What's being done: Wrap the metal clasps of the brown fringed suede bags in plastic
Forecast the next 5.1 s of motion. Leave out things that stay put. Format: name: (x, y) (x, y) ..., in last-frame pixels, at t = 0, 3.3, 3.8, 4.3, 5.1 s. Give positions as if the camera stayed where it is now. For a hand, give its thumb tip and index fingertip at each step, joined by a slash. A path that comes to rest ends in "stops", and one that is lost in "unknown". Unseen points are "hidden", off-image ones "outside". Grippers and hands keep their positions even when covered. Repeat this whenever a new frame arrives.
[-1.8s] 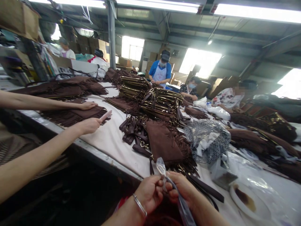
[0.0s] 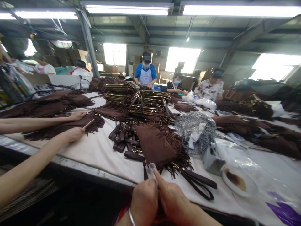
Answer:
small clear plastic piece: hidden hidden (245, 160) (190, 183) (175, 187)

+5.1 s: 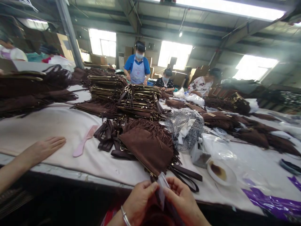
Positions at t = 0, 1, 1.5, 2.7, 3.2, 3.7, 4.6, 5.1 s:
brown fringed suede bag: (150, 148) (149, 147) (150, 148) (146, 148) (146, 146) (145, 146) (145, 148) (143, 149)
long clear plastic sleeve: hidden hidden hidden hidden hidden (155, 205) (148, 203) (144, 201)
small clear plastic piece: (163, 186) (161, 185) (160, 186) (138, 186) (140, 182) (138, 180) (133, 182) (135, 186)
left hand: (159, 183)/(162, 188) (155, 180)/(151, 189) (155, 182)/(150, 191) (139, 173)/(137, 180) (146, 176)/(143, 184) (141, 178)/(141, 184) (133, 180)/(126, 187) (137, 186)/(141, 193)
right hand: (163, 188)/(163, 185) (163, 205)/(165, 211) (162, 203)/(161, 208) (151, 183)/(144, 176) (147, 179)/(144, 183) (144, 176)/(143, 181) (135, 187)/(135, 188) (136, 186)/(138, 189)

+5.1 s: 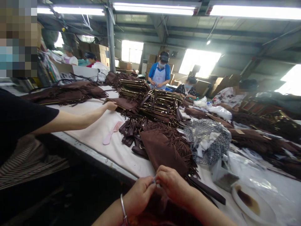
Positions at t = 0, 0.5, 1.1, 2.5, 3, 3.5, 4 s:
long clear plastic sleeve: (163, 198) (163, 198) hidden hidden hidden (169, 193) hidden
right hand: (156, 182)/(157, 186) (159, 185)/(158, 187) (161, 186)/(160, 190) (232, 163)/(234, 169) (237, 176)/(237, 180) (230, 185)/(231, 191) (160, 185)/(160, 194)

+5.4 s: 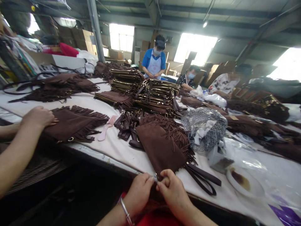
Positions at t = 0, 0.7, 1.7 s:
left hand: (154, 177)/(155, 187) (154, 176)/(154, 189) (151, 184)/(154, 193)
right hand: (160, 183)/(160, 176) (159, 181)/(160, 170) (153, 180)/(150, 185)

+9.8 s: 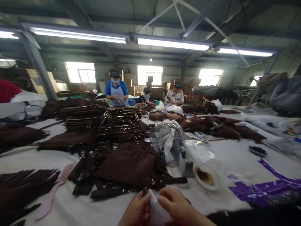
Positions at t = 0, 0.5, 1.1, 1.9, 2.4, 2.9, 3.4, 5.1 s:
long clear plastic sleeve: (158, 208) (154, 207) (157, 218) outside outside outside (195, 209) outside
left hand: (151, 191)/(149, 195) (151, 197)/(149, 192) (145, 203)/(148, 206) (152, 200)/(146, 209) (150, 198)/(145, 207) (143, 201)/(138, 209) (146, 198)/(146, 196) (153, 199)/(151, 201)
right hand: (158, 196)/(162, 203) (162, 192)/(160, 207) (162, 204)/(167, 212) (157, 219)/outside (156, 215)/(161, 224) (167, 213)/(169, 220) (182, 190)/(184, 194) (166, 217)/(173, 222)

